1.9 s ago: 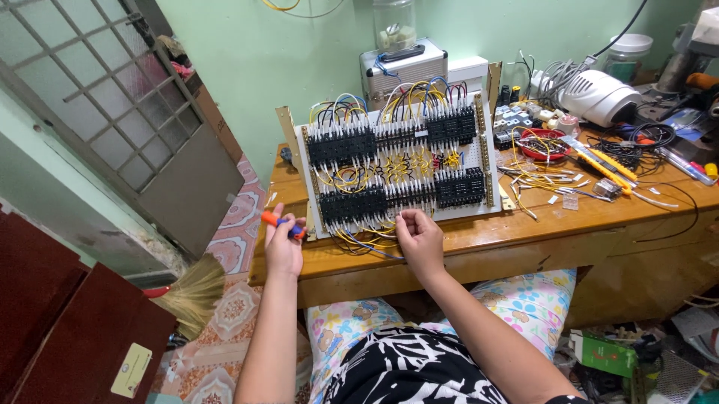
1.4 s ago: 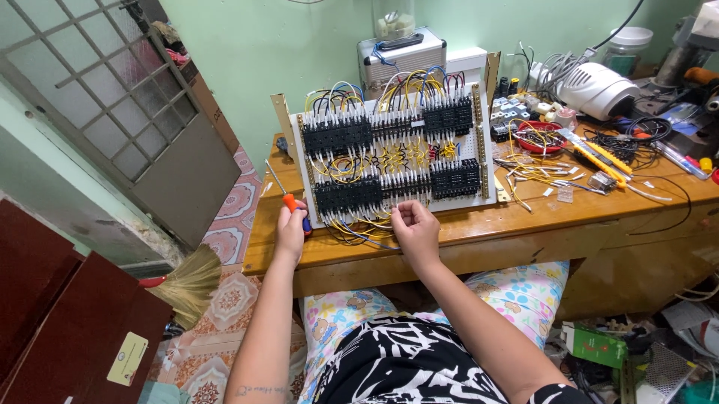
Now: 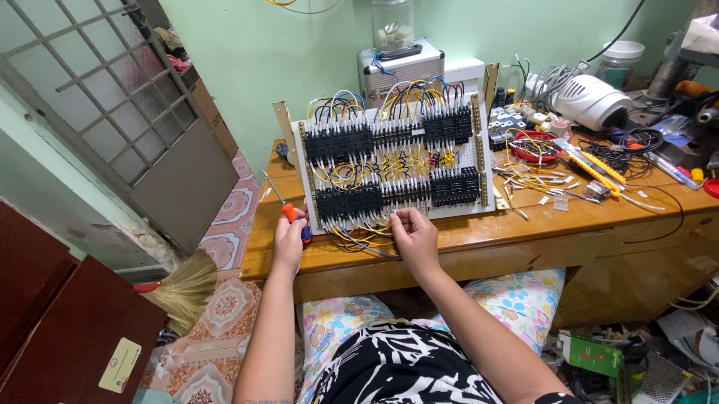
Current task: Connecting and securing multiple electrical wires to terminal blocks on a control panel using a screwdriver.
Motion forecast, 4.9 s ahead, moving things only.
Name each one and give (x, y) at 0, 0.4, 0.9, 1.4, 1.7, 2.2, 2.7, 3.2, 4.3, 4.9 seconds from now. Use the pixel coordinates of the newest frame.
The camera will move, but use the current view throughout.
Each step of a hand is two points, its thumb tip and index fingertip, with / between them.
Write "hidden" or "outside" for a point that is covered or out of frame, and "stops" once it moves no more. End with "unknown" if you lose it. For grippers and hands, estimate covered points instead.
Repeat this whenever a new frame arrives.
orange and blue screwdriver: (288, 210) (287, 211) (287, 211) (287, 211) (287, 210) (288, 210) (288, 211) (264, 217) hidden (390, 207)
left hand: (303, 221)/(304, 215) (300, 223)/(301, 218) (300, 223)/(300, 218) (302, 223)/(302, 218) (302, 223)/(303, 218) (302, 223)/(302, 218) (301, 224)/(301, 218) (280, 226)/(253, 208) (393, 218)/(395, 211) (386, 219)/(395, 184)

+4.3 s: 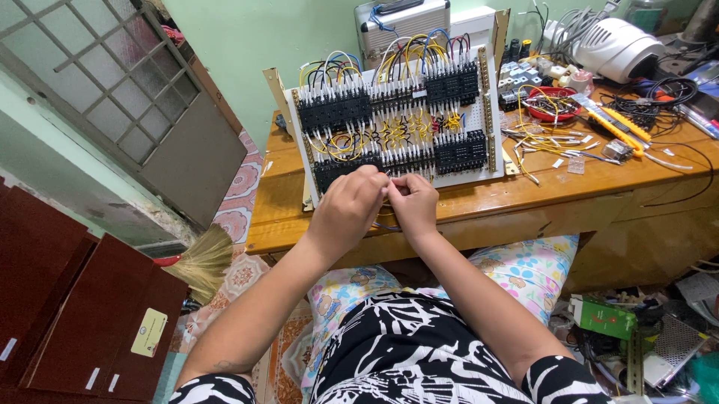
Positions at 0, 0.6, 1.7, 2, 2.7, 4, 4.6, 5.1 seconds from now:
left hand: (387, 187)/(389, 179) (381, 188)/(388, 151) (389, 194)/(396, 163) (388, 197)/(393, 155) (378, 180)/(378, 149) (383, 181)/(382, 150) (382, 186)/(380, 152) (382, 188)/(380, 155)

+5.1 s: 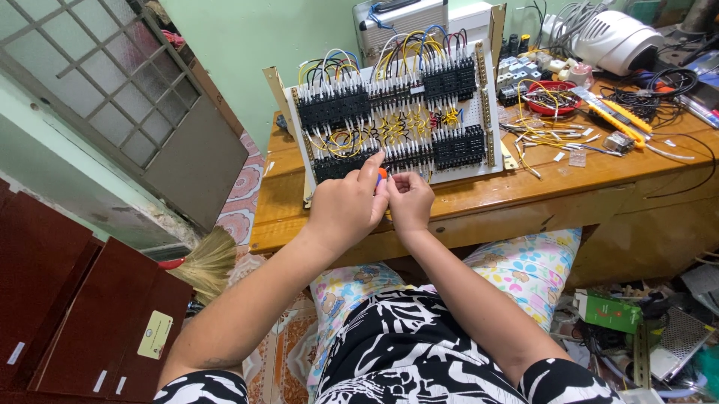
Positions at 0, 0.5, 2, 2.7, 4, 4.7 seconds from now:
left hand: (382, 186)/(380, 153) (380, 187)/(378, 153) (383, 179)/(397, 160) (384, 176)/(391, 144) (386, 196)/(397, 178) (396, 199)/(395, 181)
right hand: (391, 181)/(393, 179) (390, 180)/(393, 180) (390, 174)/(399, 163) (389, 175)/(399, 168) stops

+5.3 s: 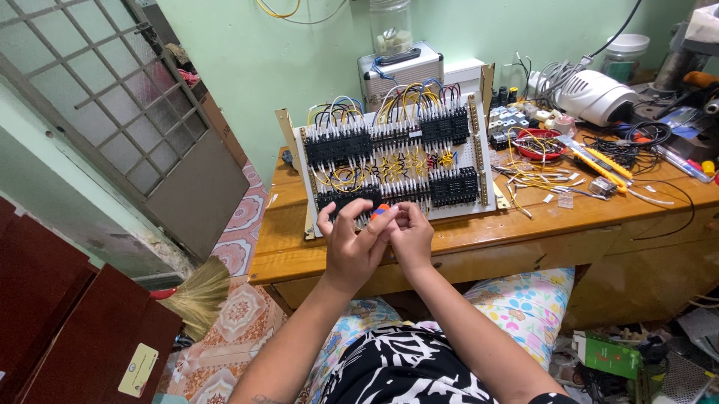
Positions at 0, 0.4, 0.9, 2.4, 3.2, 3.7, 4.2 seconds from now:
orange and blue screwdriver: (382, 209) hidden hidden (345, 220) hidden hidden (343, 232)
left hand: (387, 226)/(391, 209) (388, 227)/(395, 207) (381, 226)/(389, 209) (348, 240)/(355, 221) (343, 237)/(352, 212) (336, 233)/(342, 223) (337, 233)/(326, 230)
right hand: (394, 214)/(395, 210) (392, 216)/(393, 212) (390, 217)/(390, 214) (387, 226)/(391, 204) (385, 226)/(390, 203) (357, 218)/(347, 194) (354, 214)/(350, 190)

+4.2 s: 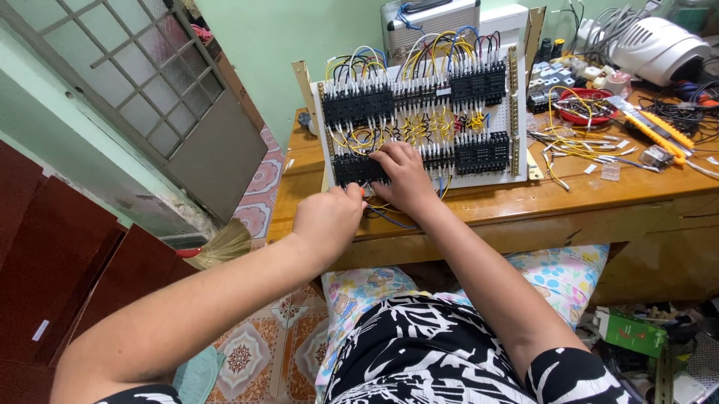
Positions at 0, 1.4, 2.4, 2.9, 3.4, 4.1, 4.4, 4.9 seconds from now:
orange and blue screwdriver: (364, 202) (361, 191) (362, 186) (362, 184) (363, 184) (365, 183) (363, 183) (368, 187)
long yellow wire: hidden hidden (592, 143) (592, 143) (580, 141) (602, 131) (624, 117) (613, 134)
left hand: (358, 203)/(346, 199) (376, 200)/(381, 171) (360, 197)/(366, 182) (361, 193)/(355, 168) (353, 200)/(363, 165) (360, 191)/(358, 174) (356, 196)/(356, 174) (363, 194)/(364, 180)
right hand: (376, 182)/(372, 156) (378, 188)/(373, 157) (393, 189)/(384, 174) (624, 143)/(626, 135) (591, 132)/(595, 130) (607, 113)/(612, 108) (619, 80)/(623, 69) outside

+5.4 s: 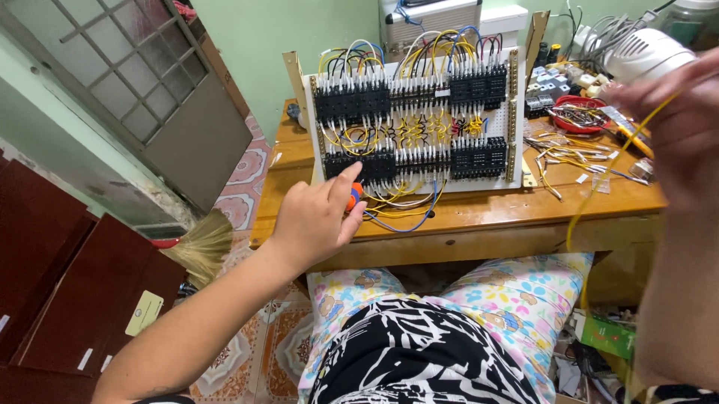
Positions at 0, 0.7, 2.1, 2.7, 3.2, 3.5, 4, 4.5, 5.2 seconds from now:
long yellow wire: (595, 185) (379, 213) (375, 216) (382, 240) (379, 250) (376, 250) (373, 249) (375, 249) hidden
left hand: (359, 206)/(361, 174) (351, 206)/(358, 192) (333, 203)/(334, 189) (345, 208)/(345, 173) (358, 192)/(360, 159) (352, 200)/(368, 176) (350, 202)/(362, 170) (354, 183)/(366, 173) (366, 193)/(366, 172)
right hand: (658, 101)/(656, 74) (382, 197)/(373, 185) (371, 200)/(373, 189) (375, 197)/(375, 193) (370, 196)/(372, 197) (371, 195)/(374, 197) (366, 194)/(370, 195) (365, 192)/(367, 193) (370, 187)/(369, 193)

